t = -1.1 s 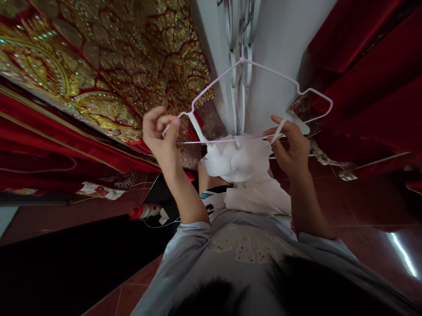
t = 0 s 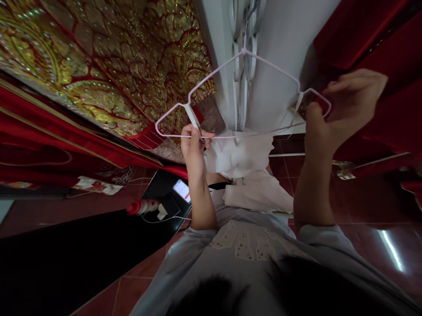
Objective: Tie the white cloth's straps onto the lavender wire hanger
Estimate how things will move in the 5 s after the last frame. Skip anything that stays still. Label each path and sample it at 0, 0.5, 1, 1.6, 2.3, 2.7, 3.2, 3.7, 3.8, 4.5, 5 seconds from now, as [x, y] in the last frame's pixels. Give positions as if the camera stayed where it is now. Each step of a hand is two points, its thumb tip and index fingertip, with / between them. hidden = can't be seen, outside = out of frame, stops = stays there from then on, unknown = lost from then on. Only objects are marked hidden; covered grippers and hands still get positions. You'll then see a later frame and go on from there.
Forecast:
white cloth with straps: [239, 154] [235, 152] [234, 155] [228, 155] [236, 154] [235, 155] [237, 154] [246, 157] [237, 160] [229, 159] [229, 158]
left hand: [193, 120]/[197, 133] [207, 136]/[210, 136] [197, 141]/[202, 142] [176, 137]/[181, 131] [193, 131]/[198, 140] [192, 131]/[198, 141] [191, 130]/[198, 141] [193, 130]/[199, 141] [196, 131]/[202, 140] [183, 143]/[185, 138] [173, 127]/[169, 120]
right hand: [310, 98]/[317, 98] [252, 152]/[250, 136] [253, 148]/[251, 133] [245, 155]/[242, 135] [271, 136]/[275, 138] [269, 138]/[271, 142] [303, 117]/[319, 85] [288, 124]/[289, 106] [268, 136]/[268, 122] [287, 131]/[260, 125] [291, 129]/[259, 129]

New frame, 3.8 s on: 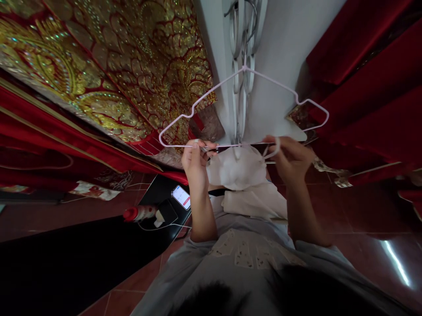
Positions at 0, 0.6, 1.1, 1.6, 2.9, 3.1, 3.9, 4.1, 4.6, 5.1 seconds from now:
white cloth with straps: [237, 167] [229, 166] [228, 164] [234, 165] [234, 162] [235, 161] [234, 160] [234, 160] [232, 159] [229, 157]
left hand: [198, 139]/[204, 147] [184, 150]/[187, 145] [176, 135]/[172, 128] [199, 118]/[199, 129] [196, 132]/[193, 131] [196, 132]/[194, 134] [186, 131]/[181, 135] [193, 133]/[186, 137] [211, 145]/[211, 144] [153, 134]/[163, 120]
right hand: [266, 144]/[266, 132] [283, 140]/[258, 134] [287, 139]/[258, 138] [288, 136]/[260, 141] [277, 137]/[255, 145] [282, 135]/[282, 122] [275, 121]/[289, 108] [303, 121]/[305, 117] [242, 156]/[242, 141] [242, 158]/[240, 141]

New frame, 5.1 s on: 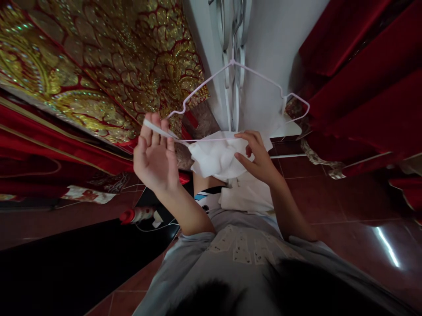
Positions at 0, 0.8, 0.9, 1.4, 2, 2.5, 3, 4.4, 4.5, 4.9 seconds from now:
white cloth with straps: [223, 154] [226, 159] [231, 158] [230, 158] [235, 154] [240, 159] [229, 161] [230, 161] [230, 160] [237, 155]
left hand: [140, 134]/[150, 118] [195, 136]/[199, 135] [193, 136]/[199, 136] [192, 136]/[198, 137] [192, 136]/[196, 138] [196, 136]/[201, 138] [198, 146]/[197, 141] [194, 132]/[194, 136] [189, 132]/[189, 136] [181, 131]/[180, 137]
right hand: [236, 154]/[234, 137] [241, 155]/[237, 139] [268, 138]/[269, 125] [268, 126]/[269, 124] [315, 102]/[326, 88] [320, 129]/[321, 118] [268, 131]/[254, 132] [263, 138]/[255, 134] [279, 132]/[274, 125] [320, 105]/[314, 103]

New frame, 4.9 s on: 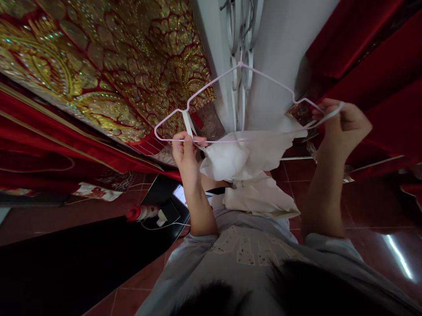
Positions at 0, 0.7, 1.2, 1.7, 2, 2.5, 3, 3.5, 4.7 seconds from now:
white cloth with straps: [243, 155] [232, 160] [234, 159] [233, 159] [231, 159] [228, 159] [236, 159] [237, 159] [241, 158]
left hand: [189, 132]/[188, 137] [193, 134]/[192, 139] [201, 135]/[192, 139] [210, 151]/[214, 155] [178, 135]/[192, 131] [189, 139]/[200, 140] [195, 132]/[206, 146] [196, 136]/[209, 146] [190, 137]/[202, 147]
right hand: [328, 106]/[321, 105] [252, 155]/[247, 147] [254, 158]/[251, 140] [250, 151]/[248, 139] [250, 151]/[249, 140] [243, 156]/[240, 140] [271, 143]/[272, 140] [264, 145]/[277, 136] [323, 119]/[347, 90]

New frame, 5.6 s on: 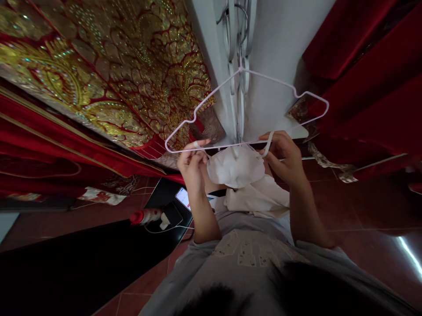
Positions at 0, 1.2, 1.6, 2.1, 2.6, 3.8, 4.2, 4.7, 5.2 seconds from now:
lavender wire hanger: [244, 111] [253, 111] [248, 112] [240, 112] [237, 113] [247, 111] [244, 112] [240, 112] [236, 111]
white cloth with straps: [235, 166] [238, 165] [242, 163] [237, 158] [237, 160] [237, 163] [231, 160] [227, 162] [236, 162]
left hand: [202, 151]/[204, 145] [196, 128]/[180, 124] [178, 139]/[185, 145] [169, 131]/[175, 138] [172, 134]/[177, 140] [187, 152]/[201, 152] [151, 143]/[169, 126] [172, 148]/[177, 140] [197, 140]/[202, 147]
right hand: [258, 152]/[257, 142] [268, 146]/[267, 132] [308, 130]/[319, 114] [283, 114]/[292, 108] [279, 119]/[294, 104] [257, 153]/[255, 141] [256, 154]/[253, 143] [252, 156]/[248, 143] [274, 134]/[277, 120]

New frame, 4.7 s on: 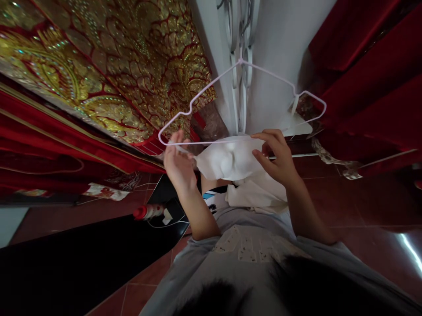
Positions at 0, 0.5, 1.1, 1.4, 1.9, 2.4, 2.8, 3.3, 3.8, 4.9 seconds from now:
lavender wire hanger: [242, 107] [239, 106] [244, 105] [242, 106] [243, 105] [251, 105] [256, 102] [255, 105] [249, 104] [246, 105]
white cloth with straps: [229, 158] [238, 158] [240, 157] [245, 155] [241, 161] [234, 159] [238, 154] [241, 157] [247, 156] [240, 156]
left hand: [173, 144]/[178, 136] [198, 136]/[203, 143] [199, 137]/[203, 146] [197, 138]/[202, 147] [201, 138]/[206, 144] [165, 149]/[156, 143] [190, 120]/[191, 116] [193, 128]/[185, 129] [195, 135]/[193, 138] [194, 136]/[193, 142]
right hand: [254, 152]/[250, 139] [278, 129]/[281, 115] [297, 109]/[306, 90] [336, 98]/[354, 77] [302, 124]/[278, 123] [333, 115]/[292, 121] [325, 118]/[289, 129] [315, 122]/[286, 134] [345, 112]/[339, 115] [296, 105]/[319, 78]

